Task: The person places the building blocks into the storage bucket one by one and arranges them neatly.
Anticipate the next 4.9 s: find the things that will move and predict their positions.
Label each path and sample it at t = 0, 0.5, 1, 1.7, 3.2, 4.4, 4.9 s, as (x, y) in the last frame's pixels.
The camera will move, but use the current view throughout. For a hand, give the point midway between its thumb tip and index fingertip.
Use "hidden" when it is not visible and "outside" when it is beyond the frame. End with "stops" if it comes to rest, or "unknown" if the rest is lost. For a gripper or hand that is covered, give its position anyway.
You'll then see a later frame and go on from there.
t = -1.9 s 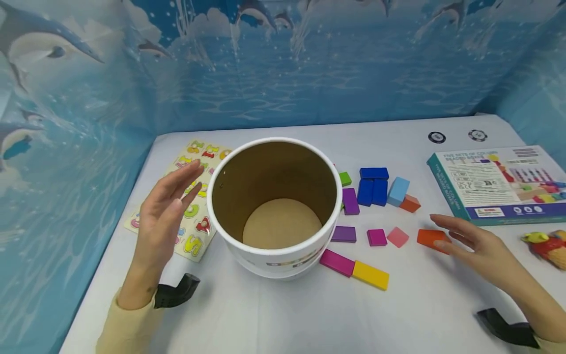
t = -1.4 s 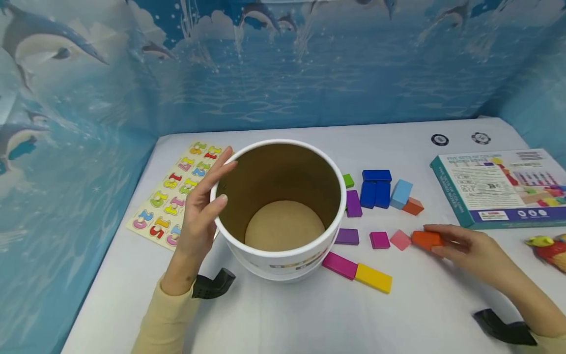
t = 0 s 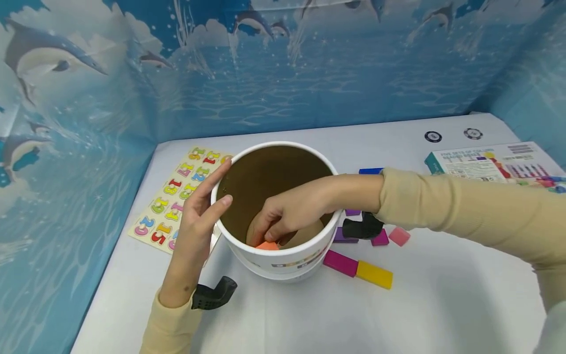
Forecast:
orange block: (268, 246) (302, 223) stops
orange block: (409, 203) (409, 203) (411, 203) (420, 195) (277, 239) (284, 227) (284, 227)
right hand: (266, 248) (397, 175) (409, 194) (417, 191) (277, 254) (398, 189) (395, 190)

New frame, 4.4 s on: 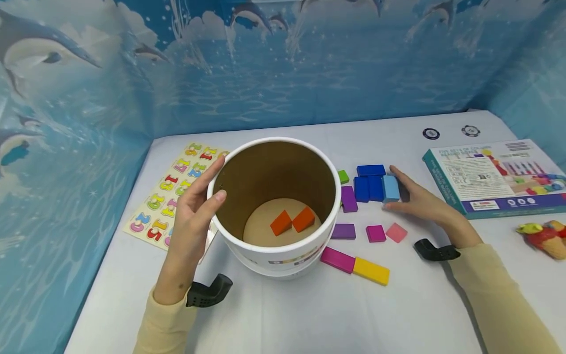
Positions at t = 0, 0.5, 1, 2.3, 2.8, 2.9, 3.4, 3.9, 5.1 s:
light blue block: (391, 188) (391, 187) (394, 168) (273, 236) (260, 216) stops
purple block: (343, 231) (343, 231) (343, 231) (343, 231) (343, 231) (343, 231) (343, 231) (345, 224) (271, 216)
right hand: (396, 186) (393, 187) (392, 165) (268, 229) (357, 174) (371, 179) (354, 223) (351, 224) (271, 202)

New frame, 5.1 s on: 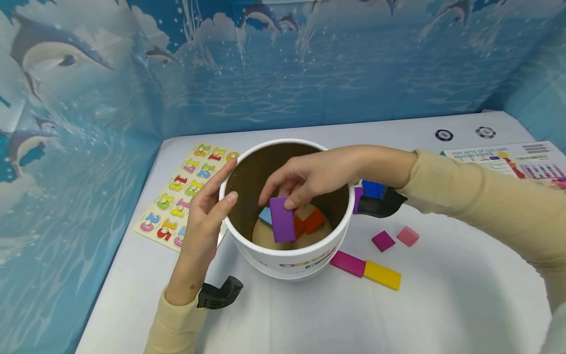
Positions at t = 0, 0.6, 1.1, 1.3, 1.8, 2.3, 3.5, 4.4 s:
purple block: (283, 219) (300, 246) stops
dark blue block: (380, 172) (380, 172) (380, 172) (380, 172) (379, 172) (382, 168) (299, 245) (280, 242)
right hand: (282, 204) (297, 190) (396, 164) (398, 166) (394, 171) (398, 161) (300, 230) (392, 192)

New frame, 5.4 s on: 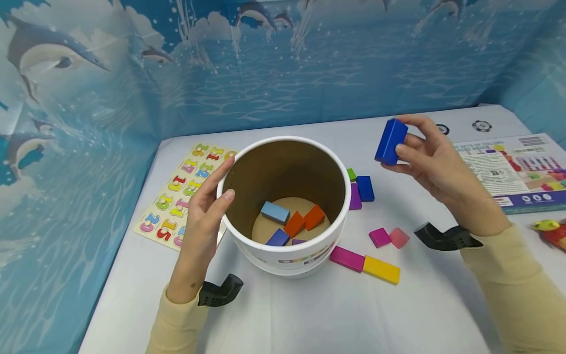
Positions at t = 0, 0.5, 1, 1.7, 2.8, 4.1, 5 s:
dark blue block: (391, 142) (281, 197) (307, 235) hidden hidden hidden hidden
dark blue block: (365, 189) (365, 189) (365, 189) (365, 189) (369, 182) (301, 239) (284, 242)
right hand: (402, 138) (282, 185) (298, 232) (379, 159) (375, 175) (295, 231) (395, 232)

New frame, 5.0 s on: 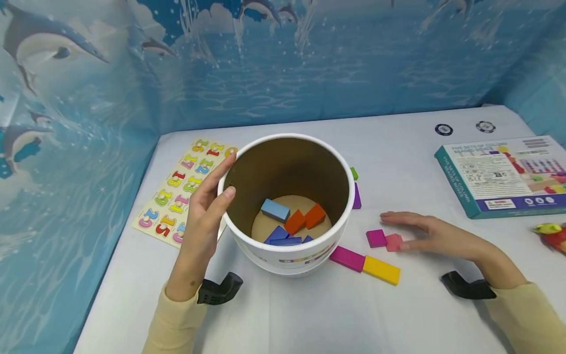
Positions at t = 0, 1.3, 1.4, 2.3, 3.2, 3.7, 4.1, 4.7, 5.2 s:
pink square block: (394, 242) (341, 137) (315, 155) (299, 234) stops
magenta square block: (376, 238) (376, 238) (376, 238) (376, 238) (376, 238) (374, 223) (377, 168) (292, 158) (259, 227)
right hand: (397, 233) (344, 144) (321, 158) (312, 177) (382, 234) (376, 225) (378, 170) (295, 162) (292, 172)

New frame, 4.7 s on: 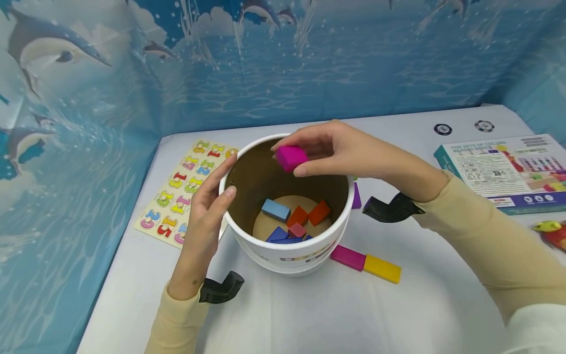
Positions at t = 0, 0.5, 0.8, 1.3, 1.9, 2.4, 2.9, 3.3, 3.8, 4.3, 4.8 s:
magenta square block: (291, 157) (260, 226) stops
yellow block: (382, 268) (382, 268) (382, 268) (382, 268) (387, 244) (386, 175) (287, 161) (277, 191) (285, 229) stops
right hand: (294, 162) (292, 171) (360, 179) (383, 262) (387, 245) (388, 179) (294, 163) (283, 195) (329, 154) (359, 252) (358, 256)

